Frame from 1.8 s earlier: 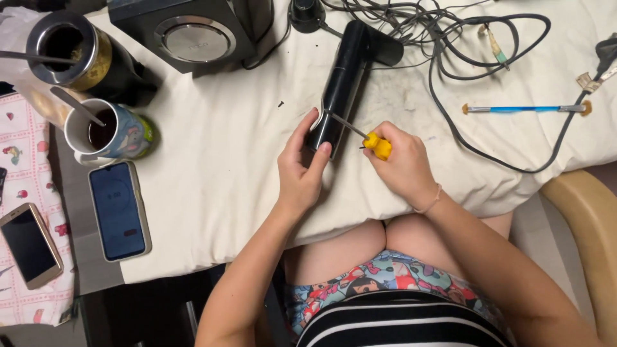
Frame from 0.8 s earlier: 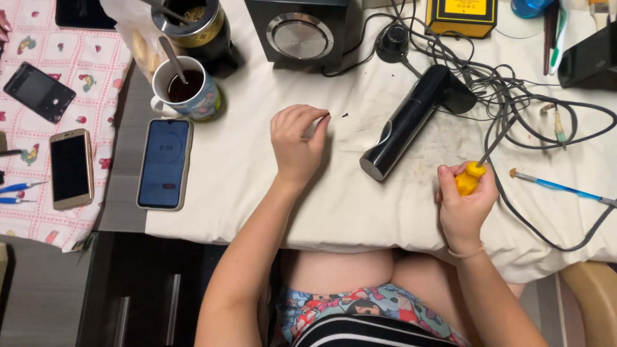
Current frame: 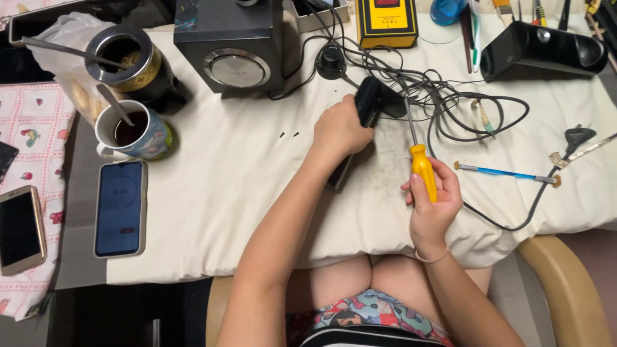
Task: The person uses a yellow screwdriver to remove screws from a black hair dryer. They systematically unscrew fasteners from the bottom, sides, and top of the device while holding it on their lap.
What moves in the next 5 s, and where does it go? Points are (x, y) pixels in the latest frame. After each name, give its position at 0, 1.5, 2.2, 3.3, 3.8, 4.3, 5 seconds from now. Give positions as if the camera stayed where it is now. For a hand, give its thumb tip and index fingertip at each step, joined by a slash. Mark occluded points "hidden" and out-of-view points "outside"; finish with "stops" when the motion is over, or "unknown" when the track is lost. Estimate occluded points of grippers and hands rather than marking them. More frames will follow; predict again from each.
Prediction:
yellow-handled screwdriver: (418, 154) (434, 157) (424, 153) (425, 152) (429, 145) (428, 147) (426, 150)
black hair-dryer-shaped device: (355, 130) (363, 173) (354, 173) (359, 175) stops
left hand: (372, 136)/(350, 101) (382, 121)/(376, 128) (394, 131)/(384, 129) (387, 127)/(371, 124) stops
right hand: (416, 175)/(430, 162) (450, 154)/(436, 179) (440, 156)/(437, 147) (466, 146)/(441, 166) (464, 159)/(461, 143) (456, 160)/(455, 147) (462, 147)/(453, 157)

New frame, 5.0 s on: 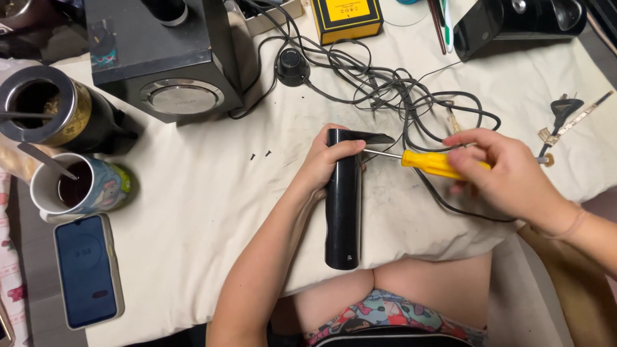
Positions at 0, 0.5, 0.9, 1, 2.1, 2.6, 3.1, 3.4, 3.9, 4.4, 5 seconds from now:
yellow-handled screwdriver: (411, 159) (414, 157) (415, 161) (415, 158) (417, 155) (416, 156) (415, 163) (421, 151) (483, 172) (523, 190) (470, 181)
black hair-dryer-shaped device: (344, 196) (347, 195) (347, 197) (347, 195) (346, 197) (349, 196) (348, 198) (350, 196) (346, 179) (348, 170) (357, 189)
left hand: (364, 142)/(347, 136) (367, 141)/(348, 137) (367, 142)/(348, 137) (366, 142)/(348, 137) (365, 135)/(349, 141) (356, 128)/(349, 139) (365, 143)/(351, 138) (366, 140)/(351, 138) (369, 118)/(336, 114) (381, 119)/(343, 111) (329, 120)/(354, 117)
right hand: (450, 152)/(441, 162) (460, 150)/(456, 160) (452, 178)/(457, 157) (448, 156)/(455, 178) (432, 165)/(432, 157) (447, 153)/(445, 183) (446, 157)/(433, 154) (439, 152)/(442, 153) (499, 182)/(479, 178) (540, 207)/(525, 198) (490, 206)/(501, 179)

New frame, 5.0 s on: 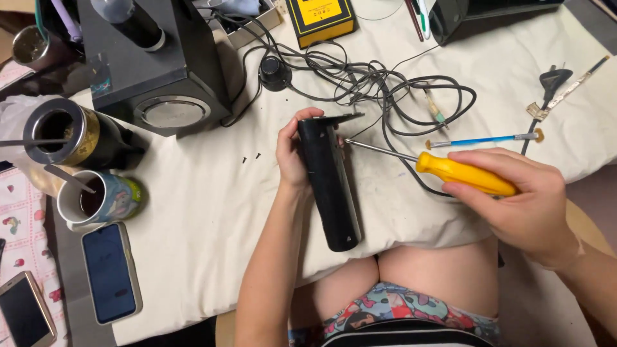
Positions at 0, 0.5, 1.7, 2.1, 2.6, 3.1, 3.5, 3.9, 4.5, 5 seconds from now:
yellow-handled screwdriver: (427, 163) (395, 152) (387, 155) (392, 156) (391, 151) (395, 159) (396, 149) (393, 152) (398, 155) (401, 157)
black hair-dryer-shaped device: (330, 181) (326, 193) (327, 197) (333, 198) (328, 198) (331, 198) stops
left hand: (296, 120)/(321, 114) (304, 127)/(327, 127) (319, 125)/(326, 139) (343, 145)/(334, 140) (327, 128)/(327, 142) (341, 147)/(332, 139) (322, 123)/(330, 143) (324, 123)/(331, 144) (342, 146)/(334, 137) (346, 147)/(336, 139)
right hand: (448, 186)/(455, 158) (416, 170)/(416, 147) (421, 174)/(412, 149) (424, 164)/(404, 151) (418, 159)/(410, 144) (424, 152)/(412, 142) (425, 160)/(418, 138) (426, 148)/(408, 154) (437, 136)/(426, 170) (432, 171)/(432, 152)

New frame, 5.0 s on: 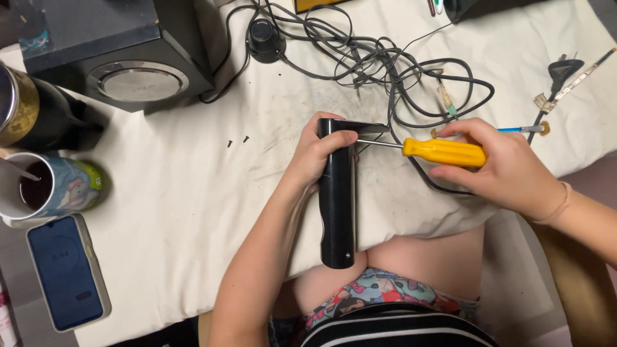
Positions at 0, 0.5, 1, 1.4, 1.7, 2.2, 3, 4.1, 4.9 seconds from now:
yellow-handled screwdriver: (412, 147) (414, 146) (412, 149) (414, 141) (462, 155) (485, 168) (481, 161) (429, 223) (359, 229)
black hair-dryer-shaped device: (337, 191) (340, 192) (338, 190) (335, 194) (335, 193) (325, 167) (350, 151) (341, 168) (332, 172)
left hand: (355, 136)/(342, 125) (356, 138)/(341, 125) (355, 134)/(343, 126) (342, 110)/(342, 129) (338, 106)/(341, 129) (389, 135)/(348, 104) (365, 112)/(296, 62) (323, 228)/(281, 168) (309, 227)/(287, 186)
right hand: (446, 165)/(446, 144) (438, 148)/(429, 144) (426, 149)/(427, 127) (430, 142)/(427, 136) (471, 156)/(473, 148) (475, 174)/(492, 164) (478, 167)/(487, 157) (459, 241)/(504, 226) (348, 224)/(346, 241)

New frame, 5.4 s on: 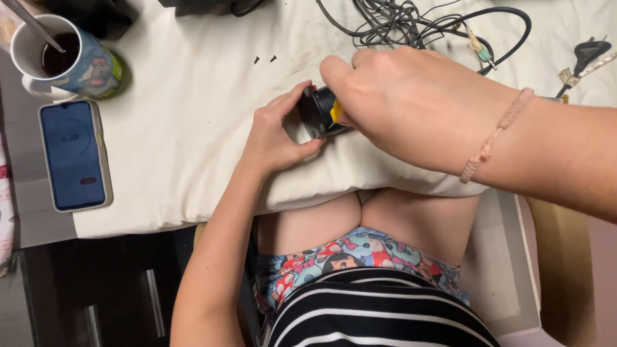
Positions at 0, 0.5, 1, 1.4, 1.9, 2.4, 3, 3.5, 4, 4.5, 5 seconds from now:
yellow-handled screwdriver: (336, 112) (336, 109) (335, 107) (338, 105) (342, 108) (346, 110) (366, 99) (356, 109) (347, 117) (347, 113) (346, 119)
black hair-dryer-shaped device: (326, 104) (355, 85) (321, 103) (329, 98) (330, 97) (333, 100) (350, 85) (330, 105) (332, 99) (343, 95) (344, 99)
left hand: (321, 138)/(311, 80) (314, 136)/(311, 76) (329, 143)/(311, 82) (327, 138)/(306, 80) (326, 138)/(304, 80) (326, 139)/(309, 80) (349, 122)/(348, 105) (343, 127)/(351, 121) (341, 121)/(351, 110) (336, 118)/(343, 116) (340, 124)/(346, 114)
right hand: (362, 102)/(357, 95) (346, 138)/(352, 154) (344, 107)/(363, 80) (385, 68)/(380, 82) (397, 94)/(390, 90) (397, 91)/(375, 94) (347, 110)/(403, 98) (371, 110)/(349, 111) (376, 113)/(332, 109) (359, 102)/(385, 93) (380, 111)/(388, 110)

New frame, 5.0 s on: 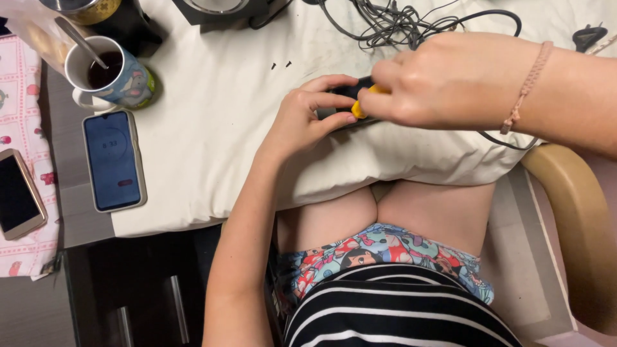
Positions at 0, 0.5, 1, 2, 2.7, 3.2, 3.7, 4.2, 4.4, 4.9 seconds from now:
yellow-handled screwdriver: (361, 108) (371, 104) (389, 126) (395, 174) (423, 169) (417, 154) (408, 153) (404, 148) (400, 129) (391, 133)
black hair-dryer-shaped device: (357, 93) (364, 89) (376, 85) (400, 84) (397, 87) (396, 92) (395, 91) (394, 85) (382, 71) (378, 60)
left hand: (354, 116)/(359, 107) (357, 111)/(357, 108) (348, 107)/(341, 84) (395, 149)/(368, 92) (389, 154)/(360, 92) (390, 159)/(366, 99) (383, 155)/(359, 97) (382, 152)/(358, 92) (383, 137)/(370, 94) (379, 129)/(366, 102)
right hand: (391, 98)/(398, 96) (401, 115)/(394, 90) (430, 129)/(416, 129) (420, 178)/(402, 198) (446, 186)/(444, 171) (441, 161)/(429, 162) (418, 174)/(418, 146) (423, 162)/(405, 147) (409, 145)/(405, 125) (426, 126)/(396, 153)

